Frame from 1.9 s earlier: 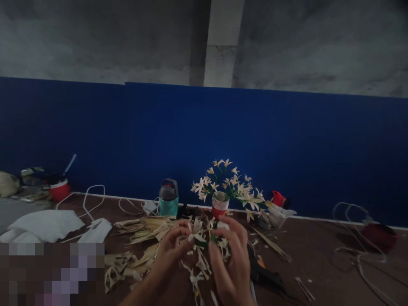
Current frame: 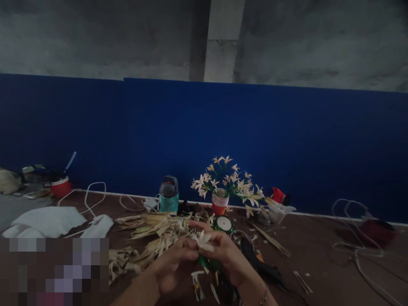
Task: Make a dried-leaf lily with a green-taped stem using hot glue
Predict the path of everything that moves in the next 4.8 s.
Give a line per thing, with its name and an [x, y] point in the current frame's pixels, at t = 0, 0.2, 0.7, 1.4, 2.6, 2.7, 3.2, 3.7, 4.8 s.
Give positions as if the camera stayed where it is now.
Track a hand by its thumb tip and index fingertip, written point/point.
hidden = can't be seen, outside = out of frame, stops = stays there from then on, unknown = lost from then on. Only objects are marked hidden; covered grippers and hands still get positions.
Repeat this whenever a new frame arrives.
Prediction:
dried-leaf lily flower: [203, 241] [201, 244] [199, 234] [202, 228] [205, 230] [206, 230] [202, 225] [197, 223] [207, 230]
green ribbon tape: [208, 262] [203, 264] [204, 258] [201, 250] [203, 253] [203, 253] [196, 239] [197, 237] [207, 257]
left hand: [198, 256]/[197, 249] [197, 263]/[200, 253] [198, 247]/[195, 246] [195, 242]/[195, 243] unknown
right hand: [201, 251]/[200, 249] [199, 253]/[201, 252] [197, 242]/[199, 244] [199, 237]/[201, 241] [199, 242]/[199, 237] [198, 241]/[200, 237] [198, 237]/[197, 232] [197, 242]/[199, 239] [197, 239]/[198, 237]

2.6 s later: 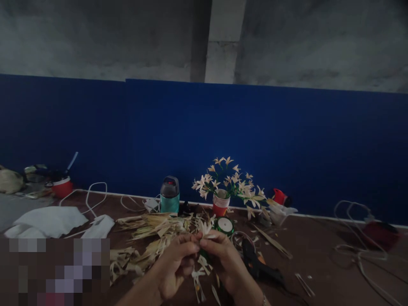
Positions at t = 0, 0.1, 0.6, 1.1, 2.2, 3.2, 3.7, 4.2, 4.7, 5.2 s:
dried-leaf lily flower: [207, 231] [207, 231] [203, 226] [199, 224] [209, 231] [210, 231] [208, 233] [206, 230] [201, 226] [194, 223]
green ribbon tape: [204, 254] [204, 254] [198, 240] [198, 238] [209, 258] [206, 254] [204, 253] [206, 254] [198, 241] [200, 242]

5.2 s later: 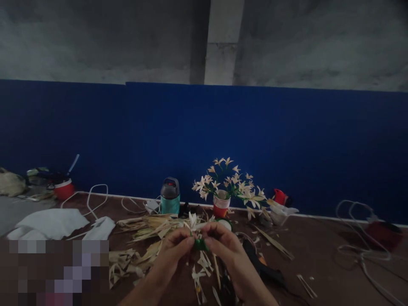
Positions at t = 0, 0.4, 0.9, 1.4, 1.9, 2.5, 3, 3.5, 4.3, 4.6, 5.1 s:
dried-leaf lily flower: [194, 224] [202, 230] [210, 234] [198, 225] [202, 227] [208, 238] [206, 235] [197, 227] [206, 232] [201, 226] [200, 227]
green ribbon tape: [200, 243] [204, 253] [208, 258] [199, 242] [201, 242] [210, 263] [202, 252] [200, 241] [202, 249] [200, 242] [201, 244]
left hand: [193, 239]/[191, 244] [199, 245]/[195, 257] [205, 249]/[199, 254] [199, 241]/[195, 244] [200, 243]/[195, 247] [203, 257]/[201, 254] [200, 246]/[199, 250] [201, 244]/[196, 247] [202, 248]/[197, 248] [199, 244]/[197, 247] [202, 247]/[197, 252]
right hand: [205, 239]/[204, 235] [204, 239]/[201, 241] [201, 243]/[204, 243] [201, 237]/[201, 240] [202, 238]/[204, 247] [200, 246]/[202, 249] [198, 240]/[204, 245] [200, 242]/[204, 247] [197, 239]/[202, 244] [199, 236]/[200, 240] [202, 244]/[207, 246]

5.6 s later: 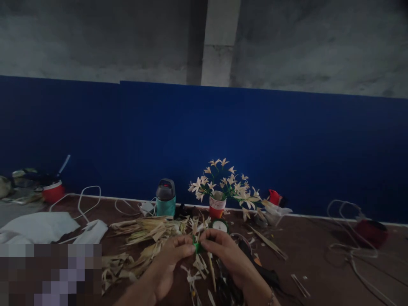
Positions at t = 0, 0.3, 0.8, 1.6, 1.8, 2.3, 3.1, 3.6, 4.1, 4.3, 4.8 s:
dried-leaf lily flower: [195, 230] [202, 236] [205, 230] [209, 231] [211, 232] [203, 230] [205, 243] [202, 247] [198, 250] stops
green ribbon tape: [198, 247] [200, 257] [201, 254] [197, 244] [199, 247] [195, 243] [204, 237] [195, 236] [200, 242] [202, 239] [204, 234]
left hand: [197, 250]/[191, 255] [197, 257]/[195, 254] [200, 251]/[197, 249] [200, 251]/[193, 245] [200, 255]/[194, 248] [192, 239]/[186, 243] [196, 244]/[194, 245] [191, 245]/[192, 247] [194, 249]/[194, 253] [193, 251]/[193, 256] [193, 251]/[192, 257]
right hand: [199, 244]/[201, 244] [198, 246]/[200, 247] [198, 237]/[198, 238] [200, 238]/[201, 233] [202, 239]/[205, 233] [203, 243]/[206, 216] [206, 238]/[199, 242] [205, 245]/[198, 251] [195, 254]/[199, 261] [196, 255]/[200, 266] [204, 256]/[199, 255]

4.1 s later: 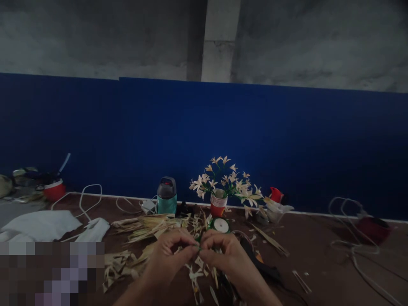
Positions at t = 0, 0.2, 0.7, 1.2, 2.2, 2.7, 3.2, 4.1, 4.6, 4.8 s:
dried-leaf lily flower: [200, 247] [200, 249] [200, 249] [201, 254] [198, 249] [194, 250] [200, 261] hidden hidden [195, 246]
green ribbon tape: [202, 240] [204, 237] [206, 232] [207, 234] [196, 254] [199, 247] [204, 244] [214, 237] [199, 255] [206, 247]
left hand: [197, 246]/[196, 250] [195, 248]/[195, 253] [195, 248]/[194, 254] [203, 257]/[198, 258] [197, 242]/[193, 250] [193, 235]/[190, 245] [193, 243]/[197, 241] [191, 245]/[195, 242] [192, 246]/[196, 244] [192, 243]/[197, 236]
right hand: [197, 252]/[202, 259] [199, 253]/[203, 264] [206, 253]/[202, 253] [202, 268]/[202, 267] [205, 252]/[200, 249] [202, 255]/[195, 241] [197, 251]/[193, 240] [200, 251]/[193, 246] [202, 248]/[195, 251] [203, 243]/[198, 245]

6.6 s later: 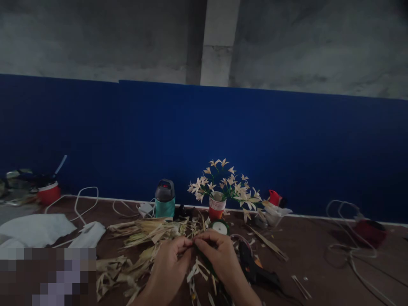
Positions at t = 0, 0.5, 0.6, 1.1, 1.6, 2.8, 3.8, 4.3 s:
dried-leaf lily flower: [194, 246] [195, 252] [196, 253] stops
green ribbon tape: [199, 247] [210, 268] [210, 269] [210, 268] [209, 268] [207, 267] [212, 263] [212, 262]
black hot glue gun: [253, 269] [253, 269] [253, 269] [253, 269] [253, 269] [253, 269] [254, 270] [258, 258]
left hand: [193, 248]/[201, 246] [192, 252]/[199, 255] [195, 252]/[200, 257] [193, 252]/[196, 255] [193, 252]/[199, 258] stops
right hand: [197, 240]/[193, 242] [200, 243]/[198, 250] [200, 245]/[198, 251] [201, 250]/[199, 252] [200, 249]/[198, 252] [202, 250]/[198, 253] [266, 265]/[256, 254] [250, 261]/[249, 247]

